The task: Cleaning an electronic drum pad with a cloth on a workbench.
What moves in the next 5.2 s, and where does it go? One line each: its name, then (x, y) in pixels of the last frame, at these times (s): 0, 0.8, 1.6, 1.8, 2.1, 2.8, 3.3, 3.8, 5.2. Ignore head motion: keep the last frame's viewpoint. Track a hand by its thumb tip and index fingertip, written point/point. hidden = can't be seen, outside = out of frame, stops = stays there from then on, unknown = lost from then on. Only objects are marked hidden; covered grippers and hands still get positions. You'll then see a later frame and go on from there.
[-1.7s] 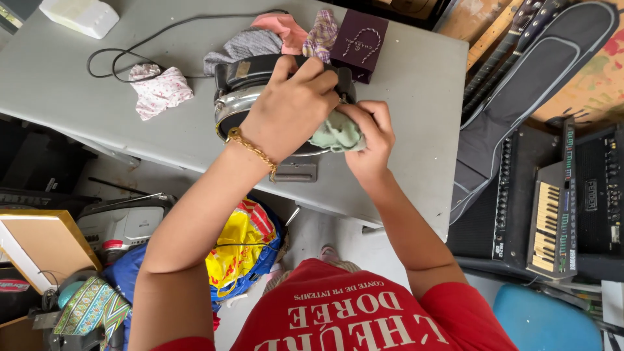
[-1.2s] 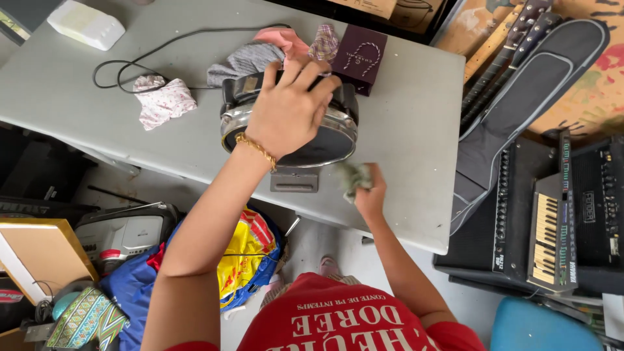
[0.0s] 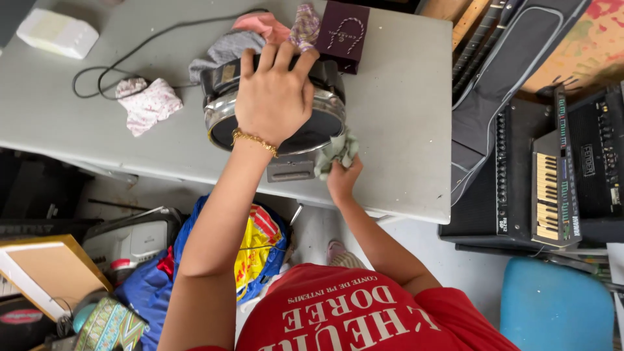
black electronic drum pad with stand: (275, 105) (268, 104) (257, 117) (260, 119) (256, 119) (218, 132) (245, 107) (267, 105) (260, 112)
pale green cleaning cloth: (336, 153) (352, 126) (256, 110) (224, 125) (265, 108) (211, 194) (259, 138) (274, 120) (205, 119)
left hand: (306, 81)/(311, 52) (307, 75)/(312, 47) (212, 146)/(200, 130) (215, 149)/(204, 131) (220, 153)/(208, 129) (212, 189)/(210, 180) (224, 121)/(219, 116) (234, 108)/(216, 107) (206, 128)/(203, 112)
right hand: (341, 154)/(343, 142) (354, 137)/(359, 118) (279, 115)/(265, 96) (257, 130)/(232, 110) (287, 112)/(272, 94) (227, 194)/(208, 164) (237, 99)/(245, 85) (263, 77)/(257, 50) (254, 26)/(251, 21)

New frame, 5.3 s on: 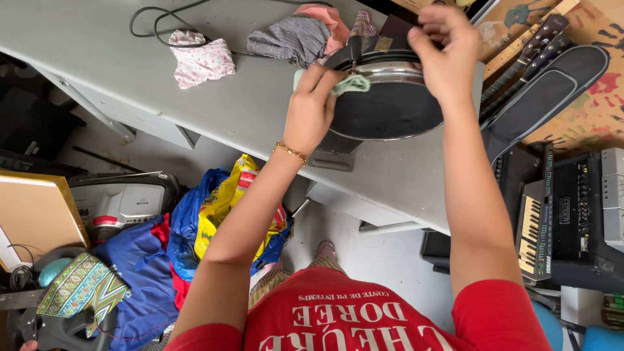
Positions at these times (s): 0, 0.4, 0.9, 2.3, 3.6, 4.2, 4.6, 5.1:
black electronic drum pad with stand: (388, 88) (386, 92) (383, 98) (479, 113) (504, 115) (515, 107) (511, 114) (511, 105)
pale green cleaning cloth: (343, 84) (323, 120) (325, 144) (429, 109) (554, 147) (505, 119) (504, 109) (538, 73)
left hand: (330, 95)/(343, 77) (315, 115)/(319, 100) (309, 128)/(307, 128) (430, 113)/(434, 102) (453, 161)/(455, 133) (477, 149)/(488, 94) (479, 148)/(482, 89) (478, 149)/(475, 85)
right hand: (424, 19)/(429, 11) (421, 32)/(426, 26) (362, 104)/(371, 60) (502, 130)/(489, 79) (561, 142)/(576, 133) (502, 125)/(505, 113) (509, 114)/(507, 106) (516, 72)/(516, 63)

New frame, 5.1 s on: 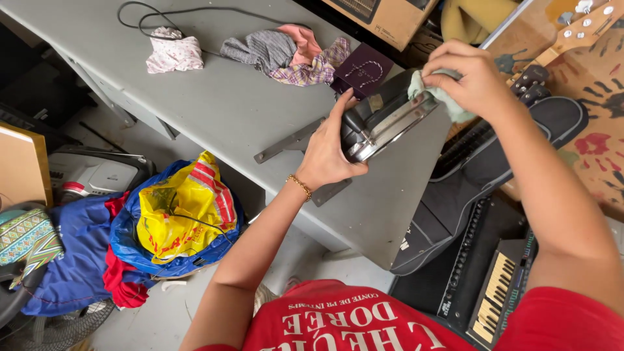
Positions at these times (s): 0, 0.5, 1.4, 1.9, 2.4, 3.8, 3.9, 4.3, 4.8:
black electronic drum pad with stand: (388, 117) (384, 121) (374, 122) (381, 145) (374, 144) (394, 138) (387, 143) (414, 124) (408, 128)
pale green cleaning cloth: (439, 93) (387, 71) (419, 112) (371, 116) (406, 88) (424, 74) (401, 89) (355, 146) (400, 117)
left hand: (364, 163)/(348, 88) (364, 164)/(352, 105) (365, 168)/(347, 104) (363, 190)/(361, 134) (353, 191)/(349, 131) (364, 183)/(362, 121) (362, 187)/(362, 125) (326, 161)/(351, 135) (441, 78)/(456, 96)
right hand: (417, 89)/(414, 79) (382, 73)/(383, 60) (418, 98)/(420, 71) (373, 100)/(377, 99) (392, 88)/(414, 81) (420, 71)/(425, 71) (390, 90)/(396, 86) (361, 153)/(352, 127) (390, 118)/(422, 103)

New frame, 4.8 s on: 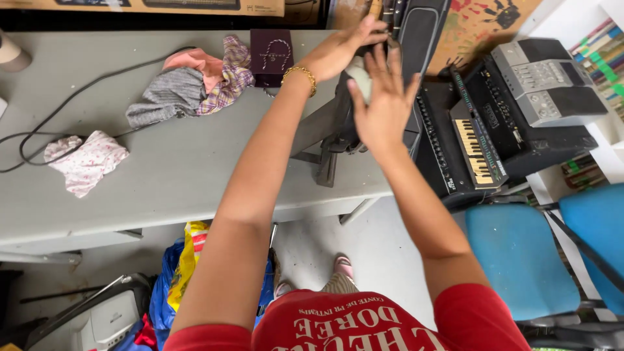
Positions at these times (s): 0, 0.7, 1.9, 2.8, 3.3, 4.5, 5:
black electronic drum pad with stand: (371, 83) (377, 85) (378, 83) (362, 84) (356, 73) (292, 92) (275, 85)
pale green cleaning cloth: (360, 80) (344, 118) (380, 111) (364, 125) (383, 102) (338, 144) (322, 144)
left hand: (374, 28)/(382, 33) (376, 51)/(390, 38) (369, 48)/(381, 43) (351, 28)/(356, 15) (380, 101)/(337, 44) (253, 77)/(244, 27) (236, 67)/(239, 24)
right hand: (352, 86)/(369, 57) (347, 125)/(344, 113) (374, 120)/(400, 91) (332, 134)/(377, 114) (394, 91)/(397, 77) (352, 122)/(355, 107) (339, 119)/(345, 104)

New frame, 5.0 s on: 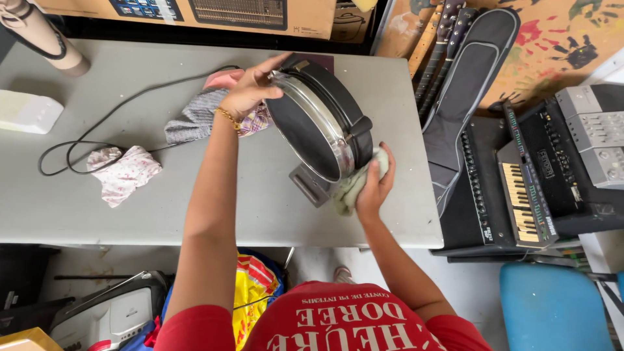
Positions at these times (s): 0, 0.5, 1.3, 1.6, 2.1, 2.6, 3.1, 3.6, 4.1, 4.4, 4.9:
black electronic drum pad with stand: (318, 119) (317, 115) (317, 119) (310, 116) (315, 116) (313, 109) (313, 109) (309, 108) (306, 102) (301, 101) (309, 109)
pale green cleaning cloth: (357, 183) (374, 109) (311, 84) (299, 68) (298, 63) (326, 95) (297, 62) (318, 81) (335, 106) (332, 145) (346, 107)
left hand: (282, 100)/(292, 56) (332, 83)/(338, 67) (300, 103)/(265, 81) (295, 104)/(265, 81) (299, 102)/(268, 79) (302, 99)/(272, 78) (300, 98)/(271, 74) (302, 98)/(273, 74) (296, 94)/(270, 70) (289, 97)/(262, 75) (291, 102)/(261, 78)
right hand: (378, 161)/(387, 146) (354, 102)/(360, 95) (307, 95)/(302, 81) (306, 86)/(296, 82) (301, 77)/(275, 50) (333, 113)/(321, 100) (305, 78)/(301, 70) (326, 93)/(322, 86) (344, 117)/(346, 106) (337, 153)/(334, 148) (347, 118)/(337, 108)

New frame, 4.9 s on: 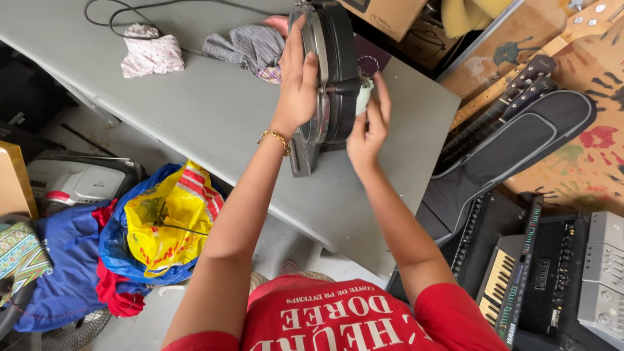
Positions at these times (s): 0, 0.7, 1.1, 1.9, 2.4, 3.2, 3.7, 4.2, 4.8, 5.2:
black electronic drum pad with stand: (327, 73) (323, 67) (316, 58) (315, 65) (315, 60) (312, 53) (312, 53) (312, 53) (308, 56) (283, 49)
pale green cleaning cloth: (364, 96) (338, 110) (331, 102) (305, 161) (320, 157) (339, 152) (303, 177) (322, 143) (327, 127) (331, 125)
left hand: (311, 52)/(299, 17) (316, 58)/(307, 24) (314, 57)/(305, 22) (320, 59)/(310, 20) (320, 57)/(331, 34) (290, 126)/(279, 97) (298, 176)/(300, 173) (304, 136)/(293, 128) (310, 82)/(277, 52) (274, 70)/(254, 44)
right hand: (358, 106)/(356, 93) (346, 111)/(349, 100) (321, 111)/(332, 99) (325, 152)/(328, 150) (353, 152)/(360, 144) (374, 159)/(366, 148) (326, 157)/(320, 168) (339, 135)/(344, 120) (336, 117)/(333, 106) (343, 122)/(332, 116)

